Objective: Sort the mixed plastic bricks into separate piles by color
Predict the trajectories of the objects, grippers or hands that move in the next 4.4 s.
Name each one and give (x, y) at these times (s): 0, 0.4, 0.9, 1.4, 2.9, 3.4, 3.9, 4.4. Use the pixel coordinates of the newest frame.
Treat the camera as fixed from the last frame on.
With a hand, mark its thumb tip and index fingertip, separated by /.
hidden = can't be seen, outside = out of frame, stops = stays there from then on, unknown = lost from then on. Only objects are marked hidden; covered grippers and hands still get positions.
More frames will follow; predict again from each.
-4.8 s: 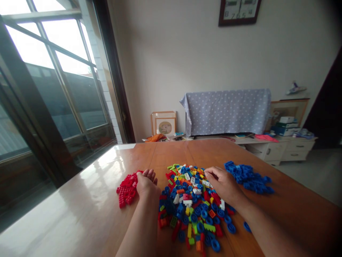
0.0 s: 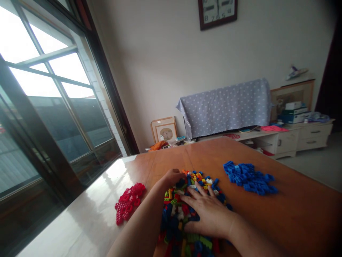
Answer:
pile of mixed-color bricks: (190, 213) (189, 217) (189, 210) (194, 202) (201, 212) (207, 212) (203, 217) (199, 223)
left hand: (186, 176)/(183, 178) (186, 185)/(183, 185) (180, 167)/(178, 170) (194, 167)/(191, 171) (195, 168)/(194, 170) (218, 179)/(212, 174) (212, 187)/(213, 187) (199, 200)/(200, 201)
right hand: (185, 233)/(180, 196) (187, 234)/(181, 195) (185, 229)/(182, 198) (199, 216)/(201, 198) (217, 200)/(219, 198) (219, 204)/(216, 200) (221, 203)/(220, 200) (221, 195)/(222, 194)

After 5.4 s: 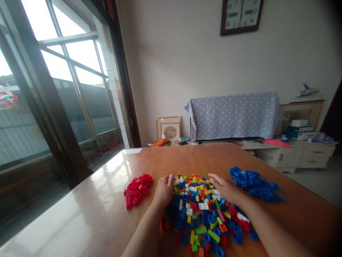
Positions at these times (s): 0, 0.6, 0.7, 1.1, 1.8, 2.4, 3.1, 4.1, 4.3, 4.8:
white brick: hidden hidden hidden hidden (216, 200) (214, 198) (214, 198) (210, 187) stops
left hand: (172, 176)/(174, 178) (187, 189)/(183, 188) (187, 191)/(182, 190) (180, 193)/(181, 192) (188, 193)/(190, 191) (190, 198)/(194, 194) (192, 194)/(193, 191) (191, 194)/(195, 193) (190, 194)/(194, 191) (190, 193)/(193, 188)
right hand: (211, 179)/(208, 175) (205, 189)/(201, 186) (205, 190)/(201, 186) (213, 181)/(208, 178) (215, 196)/(217, 196) (214, 196)/(214, 197) (217, 204)/(215, 199) (211, 188)/(209, 189) stops

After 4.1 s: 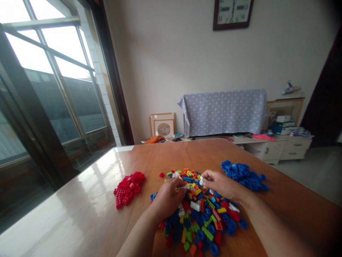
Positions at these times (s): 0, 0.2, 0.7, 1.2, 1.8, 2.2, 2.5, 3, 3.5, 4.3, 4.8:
white brick: (203, 181) (203, 181) (202, 179) (200, 169) (169, 166) (153, 167) (146, 171) (146, 171) (147, 172) (150, 169) (152, 170)
left hand: (183, 190)/(187, 188) (182, 190)/(186, 187) (182, 188)/(185, 183) (171, 179)/(168, 175) (171, 180)/(170, 180) (167, 180)/(167, 182) (167, 181)/(167, 182) (167, 181)/(168, 182) (167, 181)/(168, 181) (167, 181)/(167, 181) (169, 184)/(170, 181)
right hand: (203, 183)/(201, 183) (202, 182)/(201, 183) (202, 180)/(201, 181) (199, 170)/(199, 170) (169, 168)/(170, 167) (151, 167)/(153, 168) (150, 167)/(152, 167) (151, 168)/(152, 167) (148, 171)/(147, 171) (150, 169)/(152, 166) (147, 173)/(147, 171)

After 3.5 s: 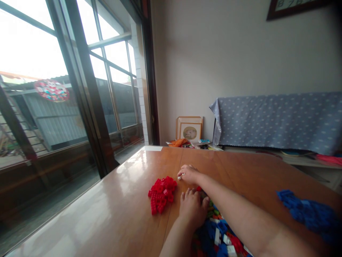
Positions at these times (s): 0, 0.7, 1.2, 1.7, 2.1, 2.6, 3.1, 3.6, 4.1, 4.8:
white brick: (179, 178) (181, 175) (184, 177) (187, 180) stops
white brick: (184, 174) (183, 173) (187, 176) (191, 180) stops
left hand: (208, 198)/(206, 197) (208, 199)/(205, 197) (212, 204)/(210, 198) (212, 203)/(211, 204) (195, 194)/(197, 189) (208, 203)/(212, 201) (209, 201)/(214, 201) (215, 203)/(219, 205) (219, 210)/(222, 204) (230, 219)/(229, 220)
right hand: (181, 178)/(179, 177) (182, 176)/(183, 173) (179, 179)/(179, 176) (193, 181)/(186, 179) (205, 193)/(199, 197) (233, 203)/(226, 206) (212, 192)/(209, 190) (228, 204)/(227, 207) (258, 207)/(251, 209) (258, 217)/(258, 224)

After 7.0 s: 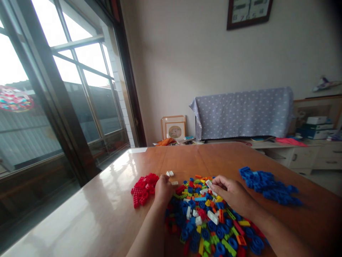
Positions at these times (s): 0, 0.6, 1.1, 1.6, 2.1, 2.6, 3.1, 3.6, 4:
flat white brick: (175, 183) (176, 178) (176, 177) (177, 176) (177, 176) (177, 176) (177, 176) (177, 176) hidden
long white brick: (209, 184) (210, 184) (207, 185) (198, 186) (172, 182) (172, 180) (172, 179) (172, 177) hidden
left hand: (169, 181)/(170, 180) (173, 183)/(175, 178) (187, 179)/(187, 177) (193, 184)/(192, 183) (171, 183)/(171, 178) unknown
right hand: (212, 186)/(213, 190) (212, 185)/(213, 190) (211, 187)/(212, 190) (208, 192)/(206, 190) (212, 187)/(210, 187) (214, 185)/(212, 188) (216, 183)/(214, 187) (218, 182)/(215, 185) (220, 186)/(217, 186)

